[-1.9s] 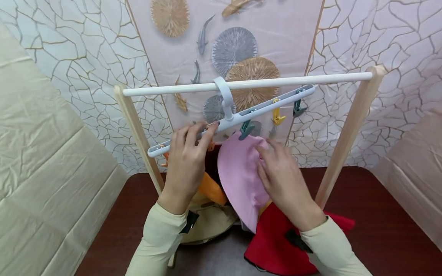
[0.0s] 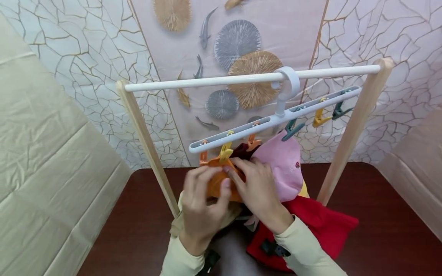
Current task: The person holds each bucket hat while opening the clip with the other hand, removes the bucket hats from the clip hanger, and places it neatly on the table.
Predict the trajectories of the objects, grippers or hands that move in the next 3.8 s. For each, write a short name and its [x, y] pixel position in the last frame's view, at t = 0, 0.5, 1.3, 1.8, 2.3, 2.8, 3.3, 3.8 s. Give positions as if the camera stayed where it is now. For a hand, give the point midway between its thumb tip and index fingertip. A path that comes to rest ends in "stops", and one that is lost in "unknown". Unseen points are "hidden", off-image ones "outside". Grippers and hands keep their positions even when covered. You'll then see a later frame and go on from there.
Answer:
orange bucket hat: [221, 180] [229, 185] [225, 188] [226, 188] [228, 183] [228, 185] [217, 210] [220, 225]
left hand: [230, 168] [228, 153] [233, 143] [228, 138] [229, 181] [209, 193] [202, 179] [213, 193]
right hand: [231, 166] [236, 169] [233, 166] [233, 173] [243, 169] [256, 169] [267, 190] [265, 226]

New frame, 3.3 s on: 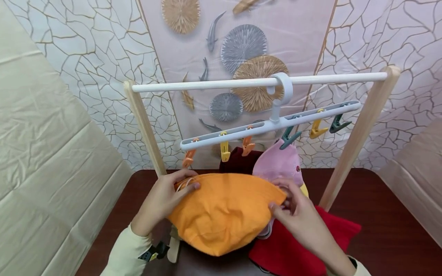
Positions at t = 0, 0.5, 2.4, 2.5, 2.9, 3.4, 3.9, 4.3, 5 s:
light blue clip hanger: [275, 123] [275, 123] [275, 123] [275, 123] [275, 123] [275, 123] [265, 125] [245, 123] [245, 123]
orange bucket hat: [224, 212] [225, 228] [224, 239] [223, 239] [246, 243] stops
pink bucket hat: [280, 167] [280, 167] [280, 167] [280, 167] [280, 167] [280, 167] [280, 167] [273, 182] [269, 184]
left hand: [205, 181] [216, 196] [249, 252] [249, 251] [255, 218] [257, 163] [225, 133] [245, 150] [268, 137]
right hand: [271, 194] [268, 230] unknown

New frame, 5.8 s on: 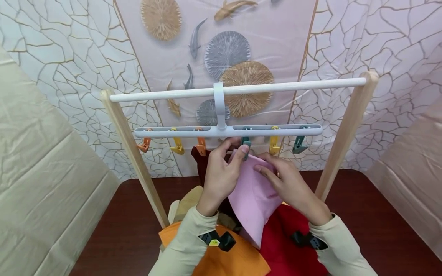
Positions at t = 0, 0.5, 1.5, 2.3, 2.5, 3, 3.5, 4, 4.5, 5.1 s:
pink bucket hat: [253, 196] [257, 197] [273, 187] [274, 213] [260, 227] [255, 245] [248, 251] [252, 243] [252, 241] [249, 238]
left hand: [251, 143] [247, 141] [247, 204] [220, 196] [213, 209] [202, 233] [208, 243] [226, 233] [240, 245] [244, 255]
right hand: [257, 165] [261, 168] [296, 170] [331, 187] [315, 201] [318, 220] [298, 226] [288, 202] [264, 235] [263, 232]

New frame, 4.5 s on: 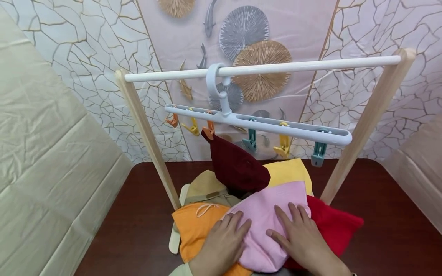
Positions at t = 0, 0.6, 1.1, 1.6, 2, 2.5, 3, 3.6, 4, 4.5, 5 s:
light blue clip hanger: [227, 118] [227, 118] [227, 118] [227, 119] [251, 113] [281, 115] [292, 111] [296, 117] [288, 116] stops
maroon bucket hat: [236, 167] [236, 167] [236, 167] [236, 167] [236, 167] [236, 167] [236, 167] [236, 167] [252, 167] [260, 162] [273, 163]
left hand: [251, 230] [254, 239] [235, 193] [193, 121] [204, 114] [223, 119] [233, 139] [224, 131] [212, 132] [265, 150] [269, 133]
right hand: [274, 222] [274, 219] [258, 178] [276, 156] [302, 127] [290, 124] [302, 120] [293, 153] [269, 146] [266, 148] [267, 149]

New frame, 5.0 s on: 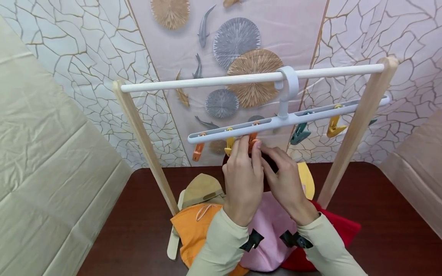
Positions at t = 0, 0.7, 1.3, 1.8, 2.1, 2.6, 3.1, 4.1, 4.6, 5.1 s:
maroon bucket hat: [266, 167] [257, 174] [258, 173] [263, 175] [245, 181] [232, 185] [234, 184] [242, 186] stops
left hand: [261, 137] [254, 132] [240, 176] [226, 177] [217, 163] [215, 175] [216, 182] [241, 206] [245, 198] [235, 142]
right hand: [262, 153] [259, 160] [283, 159] [296, 155] [288, 157] [264, 173] [264, 185] [254, 200] [264, 187] [312, 130]

